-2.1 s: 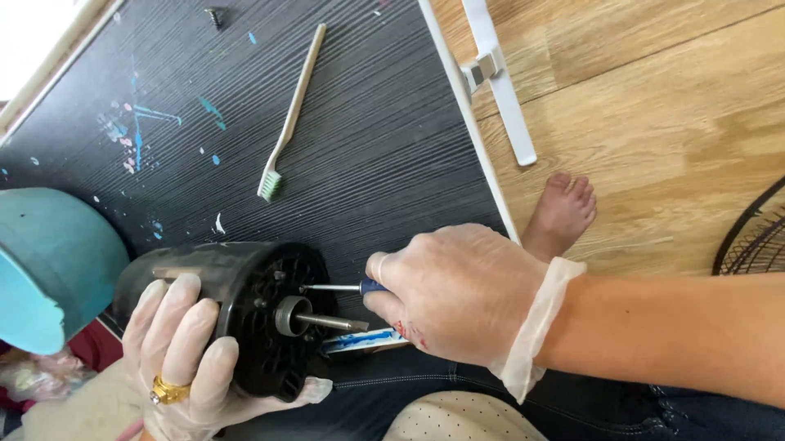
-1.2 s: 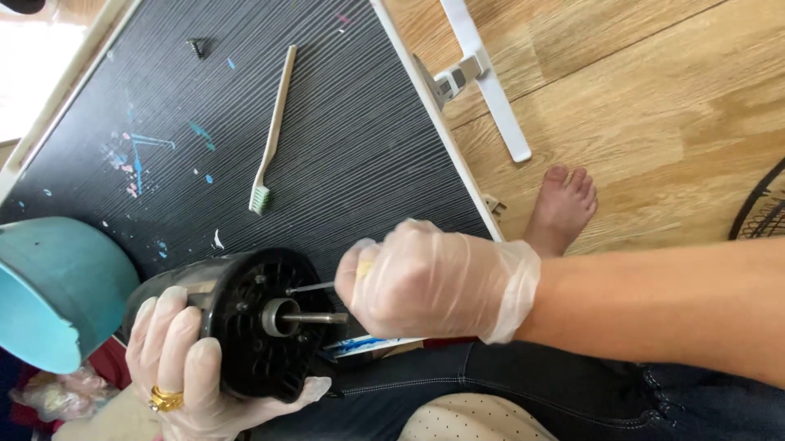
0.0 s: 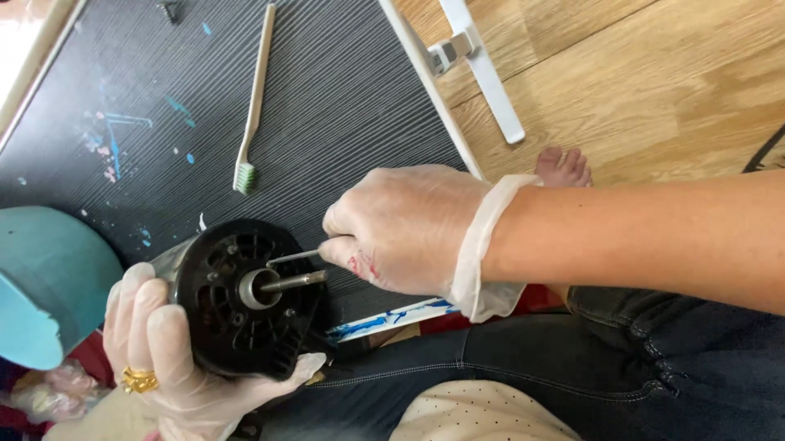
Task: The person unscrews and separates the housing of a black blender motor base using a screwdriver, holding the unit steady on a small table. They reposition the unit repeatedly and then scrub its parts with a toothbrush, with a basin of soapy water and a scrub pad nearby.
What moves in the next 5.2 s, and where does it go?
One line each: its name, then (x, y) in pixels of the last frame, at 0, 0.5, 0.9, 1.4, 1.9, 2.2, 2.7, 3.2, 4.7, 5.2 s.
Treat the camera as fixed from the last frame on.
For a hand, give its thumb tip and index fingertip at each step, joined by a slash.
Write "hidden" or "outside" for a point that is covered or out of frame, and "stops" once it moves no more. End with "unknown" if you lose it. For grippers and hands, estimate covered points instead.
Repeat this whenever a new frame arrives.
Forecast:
black motor unit with bracket: (233, 298) (230, 303) (162, 333) (143, 366) (157, 365) (162, 347) (154, 347) (149, 347) (144, 366) (136, 368)
blue-handled screwdriver: (324, 251) (326, 253) (332, 252) (330, 255) (339, 233) (293, 263) (320, 245) (303, 252) (310, 244) (317, 245)
left hand: (322, 351)/(173, 309) (322, 359)/(174, 307) (294, 385)/(194, 301) (289, 406)/(119, 333) (293, 368)/(115, 334) (299, 353)/(135, 309) (296, 356)/(131, 311) (294, 356)/(130, 311) (281, 370)/(108, 339) (272, 373)/(101, 341)
right hand: (322, 248)/(383, 264) (328, 261)/(385, 267) (339, 252)/(343, 230) (327, 274)/(335, 247) (337, 254)/(357, 218) (304, 259)/(290, 236) (323, 263)/(346, 240) (314, 263)/(308, 235) (320, 246)/(305, 223) (328, 254)/(311, 228)

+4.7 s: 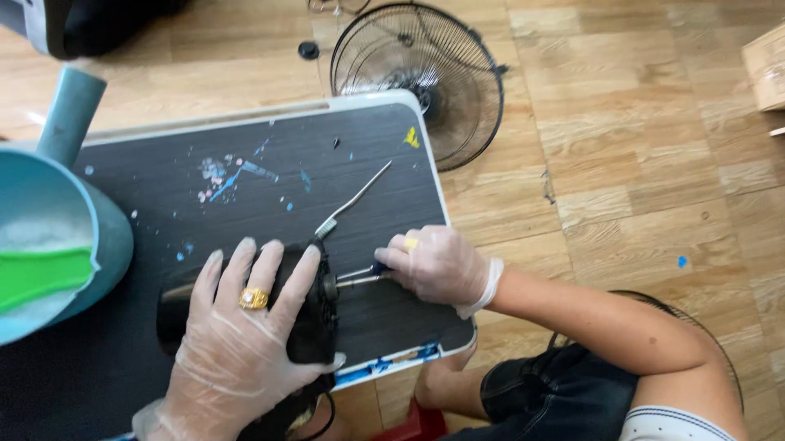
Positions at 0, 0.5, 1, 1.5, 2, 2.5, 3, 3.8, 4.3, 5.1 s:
black motor unit with bracket: (255, 309) (251, 307) (252, 307) (252, 303) (250, 306) (263, 300) (292, 290) (288, 290) (277, 297) (284, 291)
left hand: (325, 360)/(314, 253) (322, 357)/(313, 251) (322, 369)/(328, 261) (317, 360)/(328, 263) (320, 388)/(313, 251) (327, 349)/(311, 244) (338, 338)/(312, 236) (335, 336)/(313, 237) (351, 343)/(315, 244) (353, 346)/(310, 240)
right hand: (385, 270)/(381, 255) (387, 277)/(379, 261) (379, 278)/(389, 282) (371, 283)/(395, 261) (382, 283)/(373, 278) (376, 275)/(402, 263) (378, 276)/(401, 281) (373, 278)/(389, 256) (382, 283)/(402, 267) (393, 272)/(382, 259)

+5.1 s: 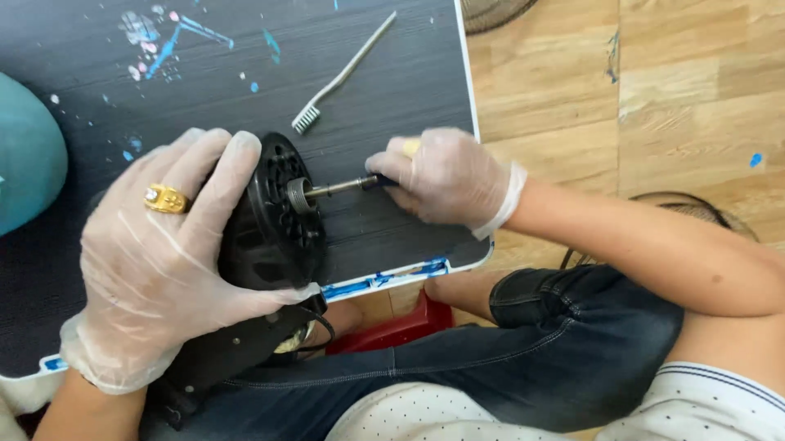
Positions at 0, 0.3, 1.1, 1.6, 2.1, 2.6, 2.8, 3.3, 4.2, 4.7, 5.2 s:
black motor unit with bracket: (221, 214) (236, 215) (209, 218) (201, 221) (199, 226) (184, 241) (153, 247) (112, 275) (158, 320) (71, 390) (74, 352)
blue-handled screwdriver: (375, 180) (372, 177) (365, 176) (365, 176) (350, 173) (408, 140) (389, 155) (335, 270) (114, 338) hidden (45, 135)
left hand: (326, 278)/(250, 140) (333, 282)/(273, 158) (325, 275)/(272, 159) (318, 271)/(256, 146) (304, 270)/(242, 134) (315, 318)/(268, 187) (272, 301)/(238, 199) (249, 309)/(226, 294) (182, 413)/(113, 245) (156, 428)/outside (103, 433)/outside
right hand: (389, 178)/(373, 161) (391, 159)/(364, 151) (371, 181)/(406, 182) (360, 188)/(397, 165) (368, 158)/(374, 146) (420, 146)/(413, 152) (404, 162)/(395, 174) (358, 266)/(360, 249) (210, 335)/(203, 345) outside (347, 66)/(251, 2)

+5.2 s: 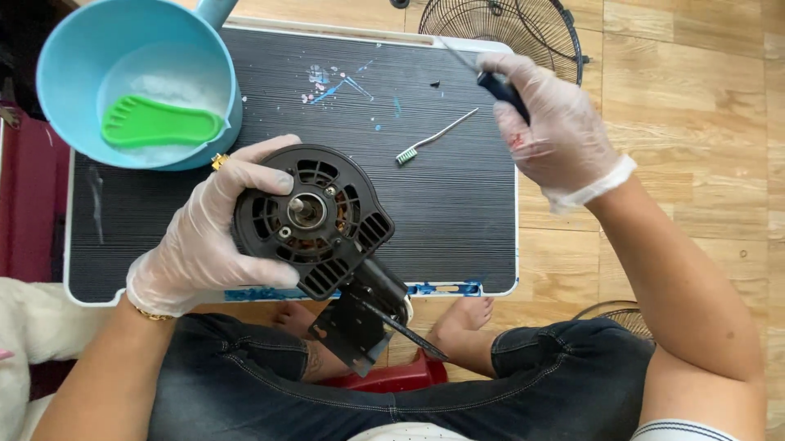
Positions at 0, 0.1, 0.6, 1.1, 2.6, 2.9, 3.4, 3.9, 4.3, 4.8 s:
black motor unit with bracket: (309, 223) (311, 223) (299, 222) (289, 224) (268, 284) (263, 284) (244, 279) stops
blue-handled screwdriver: (486, 78) (462, 125) (418, 217) (418, 217) hidden hidden hidden hidden hidden hidden
left hand: (294, 289)/(285, 186) (303, 268)/(288, 185) (287, 285)/(279, 188) (290, 281)/(271, 193) (245, 212)/(270, 196) (239, 208)/(270, 199) (219, 219)/(264, 208) (217, 219)/(259, 200) (219, 223)/(259, 210) (207, 214)/(259, 179)
right hand: (498, 112)/(472, 72) (480, 144)/(455, 120) (444, 87)/(440, 73) (436, 85)/(443, 80) (243, 225)/(276, 255) (272, 214)/(297, 244) (275, 221)/(294, 249) (338, 198)/(326, 221) (304, 180)/(329, 213) (274, 208)/(295, 226)

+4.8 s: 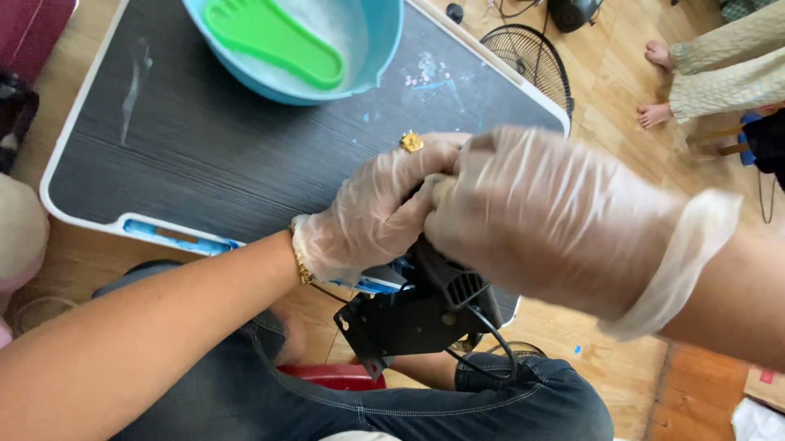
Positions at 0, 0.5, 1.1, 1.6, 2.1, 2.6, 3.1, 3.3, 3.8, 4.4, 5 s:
black motor unit with bracket: (439, 251) (442, 228) (450, 226) (449, 223) (447, 220) (451, 223) (438, 226) (431, 223) stops
left hand: (449, 180)/(484, 161) (441, 176)/(467, 181) (462, 180)/(481, 182) (461, 177)/(485, 179) (460, 176)/(481, 179) (467, 179)/(486, 183) (467, 187)/(481, 181) (458, 189)/(474, 178) (457, 185)/(474, 175) stops
right hand: (467, 191)/(482, 217) (484, 222)/(468, 217) (493, 212)/(463, 208) (477, 216)/(474, 230) (479, 224)/(455, 209) (476, 215)/(476, 233) (475, 207)/(467, 223) (477, 210)/(462, 218) (466, 206)/(460, 216) stops

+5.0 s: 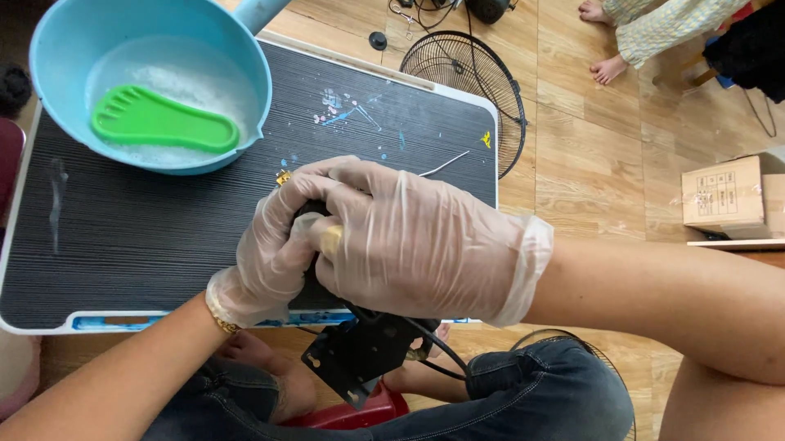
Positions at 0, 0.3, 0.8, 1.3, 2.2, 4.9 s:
black motor unit with bracket: (316, 257) (320, 263) (346, 259) (366, 233) (360, 239) (357, 244)
blue-handled screwdriver: hidden hidden hidden (449, 246) (502, 253) hidden
left hand: (325, 212)/(350, 194) (317, 215)/(348, 194) (319, 222)/(351, 180) (355, 234)/(350, 194) (344, 221)/(347, 203) (335, 218)/(339, 199)
right hand: (323, 234)/(327, 242) (328, 229)/(340, 237) (384, 314)/(348, 234) (450, 271)/(451, 252) (599, 257)/(564, 207) unknown

